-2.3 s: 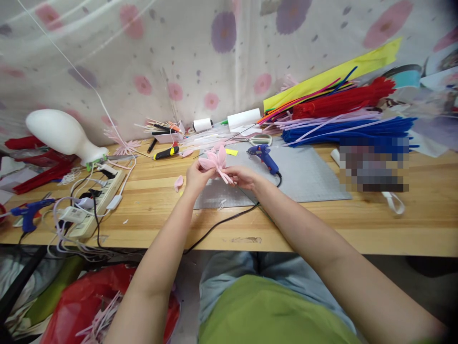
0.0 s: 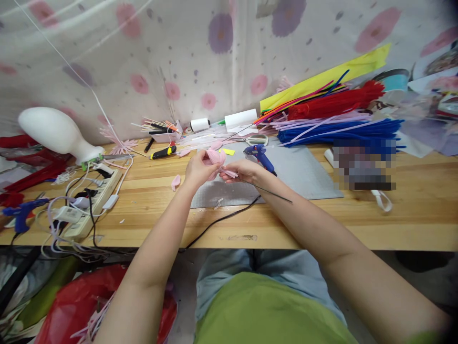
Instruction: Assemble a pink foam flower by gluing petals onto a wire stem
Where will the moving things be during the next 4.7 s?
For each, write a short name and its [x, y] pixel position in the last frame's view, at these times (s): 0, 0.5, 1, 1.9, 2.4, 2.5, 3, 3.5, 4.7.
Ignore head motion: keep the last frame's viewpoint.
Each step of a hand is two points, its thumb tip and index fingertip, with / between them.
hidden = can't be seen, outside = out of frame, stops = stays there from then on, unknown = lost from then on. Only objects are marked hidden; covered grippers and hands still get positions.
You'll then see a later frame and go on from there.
pink flower on wire stem: [217, 160] [216, 164] [216, 163] [206, 155] [210, 156] [210, 156] [211, 155] [211, 153] [213, 152]
left hand: [219, 164]/[214, 158] [216, 160]/[213, 164] [209, 152]/[205, 152] [209, 161]/[215, 164] [213, 163]/[218, 168] [215, 162]/[218, 168] [215, 162]/[214, 169] [215, 164]/[214, 171] [216, 158]/[214, 164]
right hand: [218, 169]/[220, 170] [217, 167]/[217, 171] [218, 163]/[219, 168] [218, 153]/[225, 147] [216, 155]/[220, 155] [218, 154]/[222, 154] [218, 154]/[224, 155] [217, 162]/[217, 139] [214, 161]/[216, 145]

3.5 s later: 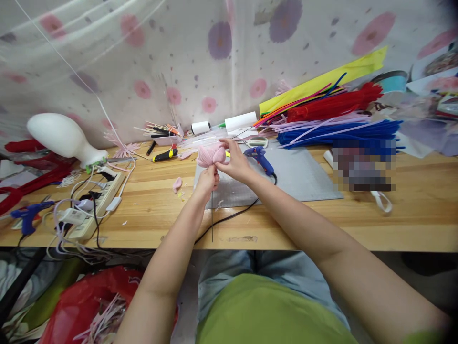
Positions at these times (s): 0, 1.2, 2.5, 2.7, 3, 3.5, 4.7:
right hand: [218, 164]/[217, 141] [215, 163]/[217, 148] [217, 167]/[220, 150] [215, 166]/[219, 149] [218, 162]/[223, 148] [216, 160]/[220, 151] [219, 157]/[220, 151]

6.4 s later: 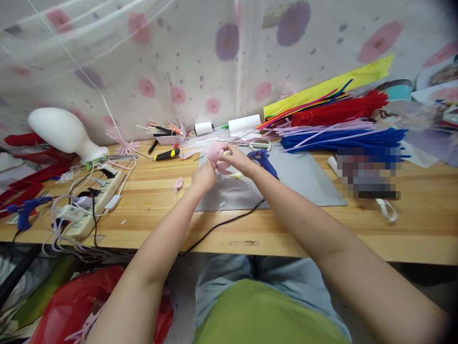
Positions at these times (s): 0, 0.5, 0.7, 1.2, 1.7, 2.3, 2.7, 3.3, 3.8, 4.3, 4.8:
pink flower on wire stem: [218, 156] [217, 161] [217, 160] [217, 161] [208, 173] [219, 170] [220, 169] [215, 157] [218, 160] stops
left hand: [214, 167]/[212, 167] [213, 167]/[213, 172] [213, 166]/[213, 173] [213, 166]/[212, 172] [202, 173]/[192, 179] [217, 178]/[221, 172] [212, 178]/[214, 182] [210, 166]/[208, 167] [208, 168]/[209, 167] [216, 166]/[211, 165] [213, 168]/[211, 167]
right hand: [218, 158]/[219, 152] [218, 169]/[219, 163] [216, 167]/[220, 165] [216, 166]/[219, 164] [221, 161]/[220, 158] [217, 169]/[218, 164] [220, 166]/[222, 159] [215, 167]/[210, 168] [220, 171]/[215, 166] [223, 170]/[217, 166] [220, 168]/[216, 168]

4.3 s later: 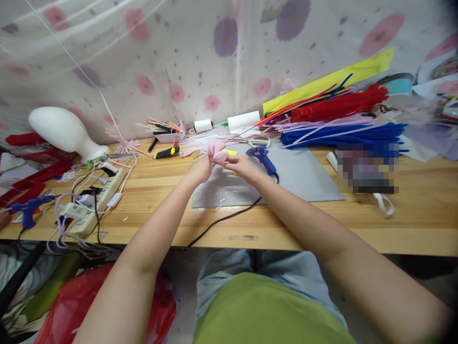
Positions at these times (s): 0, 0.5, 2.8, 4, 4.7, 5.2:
pink flower on wire stem: [217, 154] [219, 153] [220, 153] [196, 161] [192, 159] [198, 159]
pink petal: hidden hidden hidden [218, 147] [209, 154] [234, 156]
left hand: [215, 163]/[211, 162] [212, 165]/[211, 164] [220, 164]/[218, 167] [197, 164]/[199, 166] [197, 162]/[199, 160] [208, 163]/[206, 163]
right hand: [223, 166]/[216, 163] [219, 164]/[215, 165] [225, 164]/[226, 166] [230, 169]/[225, 164] [209, 162]/[205, 158] [234, 155]/[236, 152]

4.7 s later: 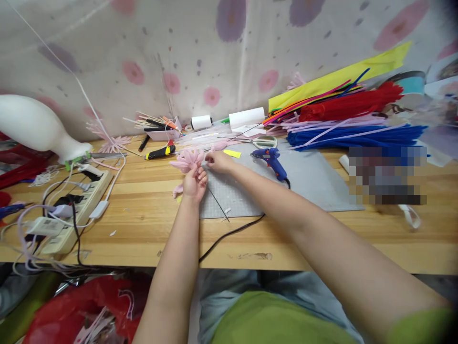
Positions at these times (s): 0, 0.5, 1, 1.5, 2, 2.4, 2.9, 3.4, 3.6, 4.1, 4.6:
pink flower on wire stem: [191, 161] [198, 162] [205, 164] [212, 164] [209, 164] [208, 162] [205, 162] [204, 165] [204, 163] [208, 163] [211, 163]
pink petal: [210, 156] [241, 159] [230, 165] [225, 164] [232, 164] [231, 164] [218, 164] [223, 168] [227, 168] [225, 159] [234, 161]
left hand: [197, 165]/[200, 164] [210, 166]/[207, 166] [217, 166]/[216, 169] [222, 169]/[221, 173] [211, 167]/[212, 174] [207, 167]/[207, 177] [214, 166]/[212, 174] [200, 169]/[202, 175] [206, 167]/[207, 170] [229, 167]/[227, 172] [239, 169]/[238, 175]
right hand: [209, 164]/[205, 160] [239, 157]/[242, 154] [232, 168]/[234, 157] [224, 169]/[226, 159] [232, 161]/[234, 153] [231, 168]/[235, 156] [213, 169]/[214, 163] [225, 167]/[221, 167] [226, 171]/[223, 172] [233, 166]/[233, 153] [236, 168]/[237, 165]

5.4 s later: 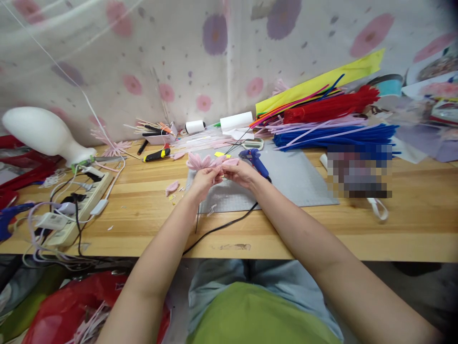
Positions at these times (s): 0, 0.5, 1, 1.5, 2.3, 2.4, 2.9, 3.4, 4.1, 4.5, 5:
pink petal: [230, 165] [231, 169] [230, 168] [231, 170] [223, 165] [223, 165] [221, 168] [218, 174] stops
left hand: [224, 166]/[222, 171] [222, 174]/[222, 174] [221, 174]/[221, 177] [219, 178]/[220, 181] [222, 176]/[223, 181] [222, 175]/[223, 181] [220, 168]/[217, 174] unknown
right hand: [220, 168]/[222, 163] [222, 173]/[225, 167] [221, 173]/[224, 171] [222, 176]/[225, 173] [219, 171]/[222, 164] [219, 171]/[222, 164] [217, 170]/[225, 173] [216, 172]/[225, 181] [217, 184]/[211, 174] [216, 183]/[211, 176] [216, 180]/[211, 175]

